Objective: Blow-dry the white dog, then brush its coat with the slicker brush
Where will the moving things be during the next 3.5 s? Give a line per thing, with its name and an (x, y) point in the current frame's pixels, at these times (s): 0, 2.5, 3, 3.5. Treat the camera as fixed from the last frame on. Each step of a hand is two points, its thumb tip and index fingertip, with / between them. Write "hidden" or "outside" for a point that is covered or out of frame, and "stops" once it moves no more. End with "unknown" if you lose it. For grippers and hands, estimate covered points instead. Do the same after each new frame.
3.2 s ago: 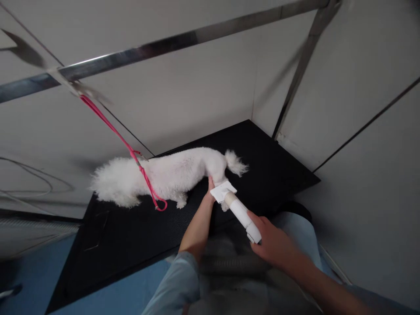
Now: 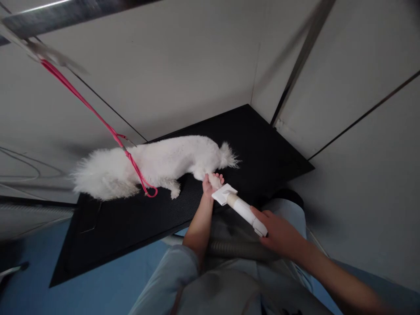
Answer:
white dryer nozzle with brush head and grey hose: (240, 207) (216, 183) (207, 199) (202, 202)
small white dog: (161, 163) (181, 149) hidden hidden
left hand: (207, 172)/(213, 176) (173, 170)/(181, 183) unknown
right hand: (265, 236)/(250, 208) (222, 210)/(221, 188) (225, 227)/(217, 199) (223, 223)/(213, 198)

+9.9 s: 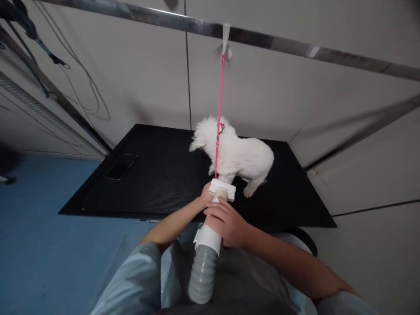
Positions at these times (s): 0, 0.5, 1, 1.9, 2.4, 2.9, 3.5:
white dryer nozzle with brush head and grey hose: (214, 223) (244, 217) (245, 210) (255, 231) (246, 224) (253, 228) (256, 230)
small white dog: hidden hidden (263, 161) (262, 169) (264, 169) (267, 169) (268, 170)
right hand: (210, 229)/(204, 224) (238, 225)/(236, 230) (238, 218)/(234, 216) (255, 231)/(251, 229) (241, 234)/(238, 231) (247, 237)/(243, 235) (251, 239)/(247, 235)

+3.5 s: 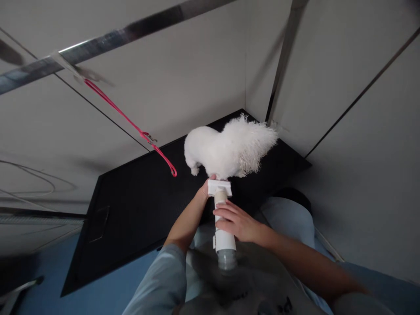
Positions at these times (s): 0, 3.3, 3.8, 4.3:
white dryer nozzle with brush head and grey hose: (223, 218) (230, 216) (233, 220) (244, 208)
left hand: (218, 174)/(225, 181) (202, 173)/(207, 188) (220, 176)/(217, 181) (222, 181)/(219, 181)
right hand: (220, 230)/(215, 229) (229, 218)/(225, 220) (233, 224)/(229, 226) (243, 214)/(236, 211)

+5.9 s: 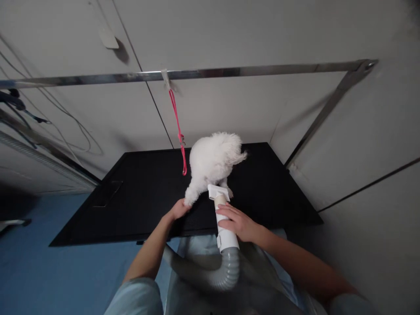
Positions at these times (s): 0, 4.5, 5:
white dryer nozzle with brush head and grey hose: (224, 220) (204, 227) (209, 230)
right hand: (224, 223)/(219, 222) (204, 238)/(196, 232) (205, 247)/(199, 236)

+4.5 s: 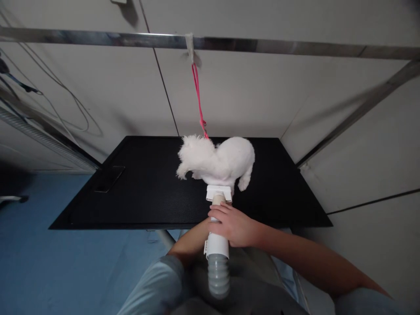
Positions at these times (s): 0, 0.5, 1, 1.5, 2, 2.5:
white dryer nozzle with brush head and grey hose: (218, 224) (222, 227) (218, 225) (216, 219) (217, 224) (206, 236)
small white dog: hidden (217, 159) (209, 153) (197, 149) (188, 152) (178, 155)
right hand: (218, 236)/(209, 230) (219, 246)/(212, 233) (213, 239)/(207, 232) (211, 232)/(205, 226) (215, 233)/(208, 229) (203, 247)/(195, 242)

